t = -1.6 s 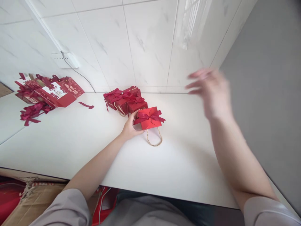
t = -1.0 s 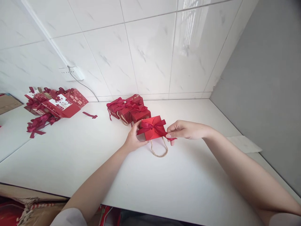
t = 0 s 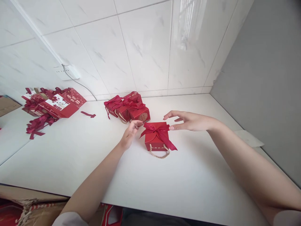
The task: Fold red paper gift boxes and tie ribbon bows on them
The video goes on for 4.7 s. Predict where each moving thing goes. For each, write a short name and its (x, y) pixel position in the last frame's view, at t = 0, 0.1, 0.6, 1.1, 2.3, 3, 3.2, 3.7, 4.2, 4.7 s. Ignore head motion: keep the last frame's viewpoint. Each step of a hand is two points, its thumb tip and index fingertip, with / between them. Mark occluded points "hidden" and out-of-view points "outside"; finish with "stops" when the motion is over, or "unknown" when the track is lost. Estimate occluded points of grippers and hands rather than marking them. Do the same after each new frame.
left hand: (139, 130)/(143, 124) (141, 128)/(142, 130) (146, 134)/(139, 140) (146, 136)/(141, 141) (145, 137)/(146, 148) (146, 141)/(147, 150) (147, 142)/(147, 151) (146, 142)/(146, 151) (145, 155)/(144, 162) (144, 139)/(141, 133)
right hand: (171, 129)/(165, 122) (169, 129)/(164, 124) (164, 126)/(164, 133) (164, 125)/(167, 133) (163, 129)/(158, 123) (160, 127)/(168, 133) (164, 128)/(166, 132) (167, 125)/(167, 130) (166, 124)/(170, 130) (166, 125)/(173, 131)

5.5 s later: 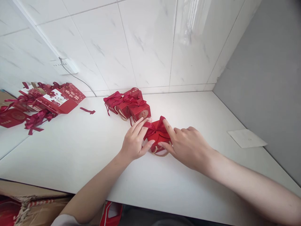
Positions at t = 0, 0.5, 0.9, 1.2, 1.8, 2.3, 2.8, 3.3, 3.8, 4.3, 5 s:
red gift box with ribbon bow and gold rope handle: (157, 134) (155, 133) (156, 132) (156, 132) (155, 135) (156, 135) (153, 135) (154, 137) (152, 142) stops
left hand: (153, 140)/(153, 125) (149, 135)/(150, 129) (143, 130)/(139, 127) (144, 129)/(140, 135) (142, 132)/(141, 138) (147, 153)/(151, 124) (141, 129)/(144, 121) (145, 136)/(139, 137) (141, 129)/(141, 137) (145, 132)/(141, 141) (145, 131)/(141, 141)
right hand: (161, 143)/(165, 122) (160, 139)/(162, 122) (169, 123)/(173, 125) (166, 121)/(168, 128) (174, 144)/(175, 145) (174, 137)/(172, 138) (167, 132)/(170, 136) (166, 132)/(169, 133) (166, 140)/(170, 142) (161, 139)/(165, 145) (160, 138)/(158, 140)

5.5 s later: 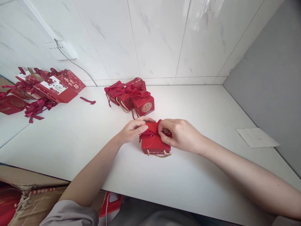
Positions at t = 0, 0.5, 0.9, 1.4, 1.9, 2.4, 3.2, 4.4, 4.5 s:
left hand: (148, 126)/(142, 135) (148, 127)/(144, 136) (146, 126)/(144, 135) (145, 124)/(139, 133) (146, 124)/(145, 132) (148, 139)/(148, 129) (151, 145)/(149, 134) (151, 143)/(150, 132) (151, 143)/(151, 130)
right hand: (166, 134)/(164, 136) (166, 134)/(165, 136) (167, 134)/(171, 135) (175, 144)/(178, 140) (183, 147)/(182, 148) (187, 153)/(186, 154) (163, 122)/(162, 130) (165, 125)/(162, 136) (165, 124)/(162, 134)

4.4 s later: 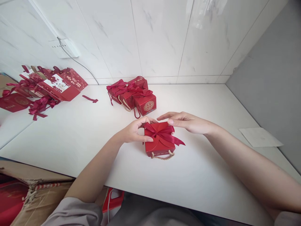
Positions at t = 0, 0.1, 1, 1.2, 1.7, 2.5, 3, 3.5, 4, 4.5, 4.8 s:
left hand: (153, 141)/(152, 130) (153, 141)/(153, 128) (147, 143)/(143, 148) (147, 145)/(145, 149) (146, 145)/(144, 148) (148, 136)/(152, 139) (150, 136)/(149, 142) (148, 136)/(151, 140) (147, 141)/(144, 146) (154, 132)/(151, 122) (163, 134)/(161, 131)
right hand: (167, 123)/(164, 134) (167, 122)/(164, 132) (167, 127)/(171, 136) (168, 131)/(172, 137) (169, 131)/(175, 137) (168, 130)/(172, 136) (166, 128)/(168, 138) (169, 129)/(178, 135) (168, 125)/(169, 134) (167, 117)/(162, 127) (166, 119)/(161, 129)

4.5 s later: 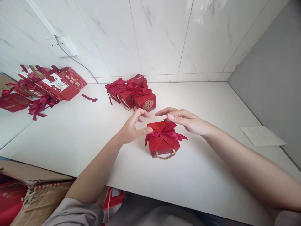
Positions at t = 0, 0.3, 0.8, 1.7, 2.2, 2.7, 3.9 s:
red gift box with ribbon bow and gold rope handle: (163, 137) (163, 138) (159, 138) (156, 139) (164, 116) (162, 111) (165, 110)
left hand: (154, 131)/(150, 121) (162, 133)/(161, 131) (159, 135)/(158, 134) (143, 152)/(155, 119) (159, 131)/(155, 106) (161, 124)/(155, 100) (151, 108)/(157, 107)
right hand: (166, 116)/(161, 127) (166, 118)/(160, 128) (165, 125)/(167, 135) (171, 104)/(164, 113) (175, 102)/(164, 106) (174, 101)/(164, 104) (176, 108)/(164, 106)

